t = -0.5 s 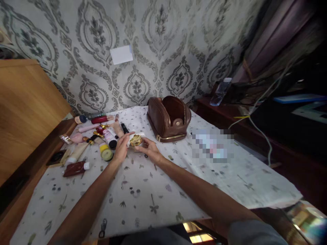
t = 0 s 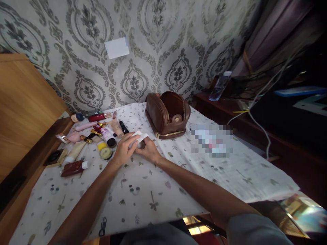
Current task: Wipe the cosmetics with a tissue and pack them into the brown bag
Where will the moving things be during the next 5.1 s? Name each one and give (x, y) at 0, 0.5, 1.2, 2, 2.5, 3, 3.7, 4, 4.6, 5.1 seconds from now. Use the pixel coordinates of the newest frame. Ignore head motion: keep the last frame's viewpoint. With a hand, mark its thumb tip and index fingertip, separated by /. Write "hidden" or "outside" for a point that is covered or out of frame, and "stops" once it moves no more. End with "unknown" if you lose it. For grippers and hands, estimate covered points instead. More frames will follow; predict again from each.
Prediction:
frosted jar with gold lid: (141, 144) (139, 144) (138, 144) (142, 145) (140, 143) (135, 144) (133, 149) (135, 147) (132, 149) (132, 149)
white tissue: (140, 136) (131, 140) (127, 141) (138, 136) (135, 141) (130, 141) (127, 150) (130, 147) (126, 151) (125, 150)
left hand: (137, 141)/(141, 137) (136, 140)/(133, 140) (134, 141)/(125, 149) (140, 145)/(144, 139) (132, 146)/(135, 137) (130, 141)/(130, 137) (126, 140)/(132, 145) (129, 143)/(135, 139) (127, 142)/(128, 146) (126, 144)/(128, 142)
right hand: (134, 148)/(136, 140) (132, 152)/(134, 138) (131, 151)/(135, 139) (133, 150)/(135, 140) (132, 149)/(135, 139) (130, 155)/(132, 140) (130, 155)/(129, 142) (135, 144)/(136, 134) (132, 151)/(131, 140) (133, 150)/(132, 141)

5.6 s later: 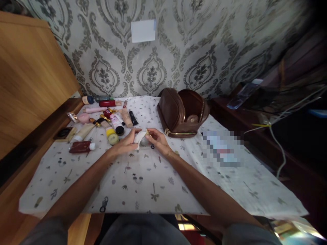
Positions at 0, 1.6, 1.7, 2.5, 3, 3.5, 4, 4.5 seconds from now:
frosted jar with gold lid: (145, 140) (136, 144) (135, 146) (140, 136) (140, 136) (141, 135) (139, 139) (140, 133)
white tissue: (139, 137) (131, 141) (130, 141) (129, 143) (129, 144) (129, 143) (132, 135) (134, 141)
left hand: (137, 145)/(143, 131) (137, 131)/(137, 138) (137, 133)/(135, 140) unknown
right hand: (145, 136)/(145, 131) (140, 147)/(138, 135) (140, 147)/(137, 137) (142, 139)/(146, 130) (141, 142)/(142, 129) (144, 140)/(140, 133) (138, 147)/(140, 133) (141, 141)/(144, 130)

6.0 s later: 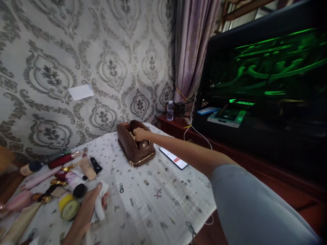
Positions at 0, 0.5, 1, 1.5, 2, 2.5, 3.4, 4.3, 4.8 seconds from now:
white tissue: (100, 201) (101, 201) (100, 203) (101, 203) (100, 206) (99, 204) (100, 201) (105, 200) (103, 191)
left hand: (105, 183)/(103, 196) (107, 184)/(106, 196) (106, 183)/(107, 196) (105, 184)/(108, 196) (104, 185)/(105, 199) (103, 187)/(105, 199) (106, 189)/(106, 196) (105, 198)/(113, 189) (100, 189)/(102, 191)

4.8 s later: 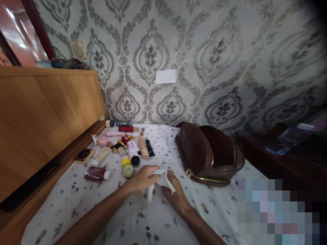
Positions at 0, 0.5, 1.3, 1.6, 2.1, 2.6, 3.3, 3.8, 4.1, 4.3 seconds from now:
white tissue: (160, 181) (130, 123) (133, 123) (155, 144) (169, 182) (151, 178) stops
red bottle with rose-gold cap: (128, 129) (131, 129) (132, 125) (153, 146) (158, 174) (161, 179) stops
left hand: (158, 176)/(158, 180) (129, 124)/(130, 125) (134, 128)/(134, 123) (150, 147)/(157, 142) (166, 187)/(171, 175) (152, 172)/(156, 169) stops
right hand: (164, 183)/(159, 171) (162, 177)/(156, 175) (162, 177)/(156, 175) (167, 168)/(165, 160) (174, 184)/(172, 180) (172, 187)/(173, 181) (172, 191)/(174, 183) (176, 189)/(176, 185) (178, 190)/(176, 183) (177, 189)/(176, 182)

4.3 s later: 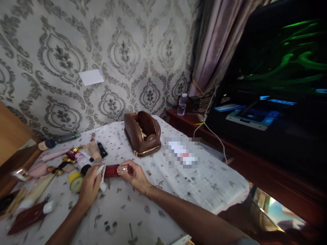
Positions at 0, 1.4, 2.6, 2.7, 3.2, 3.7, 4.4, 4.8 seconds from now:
white tissue: (102, 177) (101, 178) (81, 172) (80, 173) (83, 175) (95, 180) stops
red bottle with rose-gold cap: (111, 171) (111, 171) (110, 175) stops
left hand: (100, 171)/(104, 164) (104, 175)/(107, 169) (80, 165)/(83, 162) (80, 165)/(83, 162) (83, 167)/(87, 164) (93, 175)/(98, 172) stops
right hand: (119, 171)/(121, 166) (117, 173)/(120, 164) (119, 174)/(120, 168) (121, 176)/(120, 170) (120, 181)/(121, 177) (122, 182)/(121, 177) (122, 182)/(122, 178) (119, 181)/(119, 176)

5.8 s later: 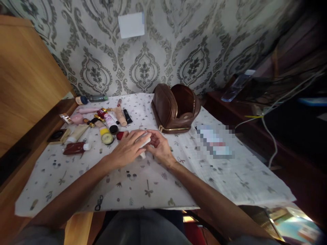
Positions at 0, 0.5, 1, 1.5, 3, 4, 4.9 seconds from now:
white tissue: (145, 144) (130, 143) (123, 146) (116, 156) (114, 150) (118, 137) (133, 142)
red bottle with rose-gold cap: (132, 137) (126, 138) (132, 148) (123, 161) (127, 156) (130, 151) (136, 138)
left hand: (143, 146)/(150, 136) (131, 128)/(126, 127) (121, 129)/(119, 135) (131, 139)/(128, 143) (114, 135)/(107, 148) (114, 124)/(117, 133) (141, 142)/(137, 130)
right hand: (143, 145)/(145, 132) (127, 157)/(128, 140) (135, 154)/(135, 143) (133, 160)/(127, 150) (129, 163)/(129, 164) (132, 155)/(130, 161) (130, 153)/(133, 146)

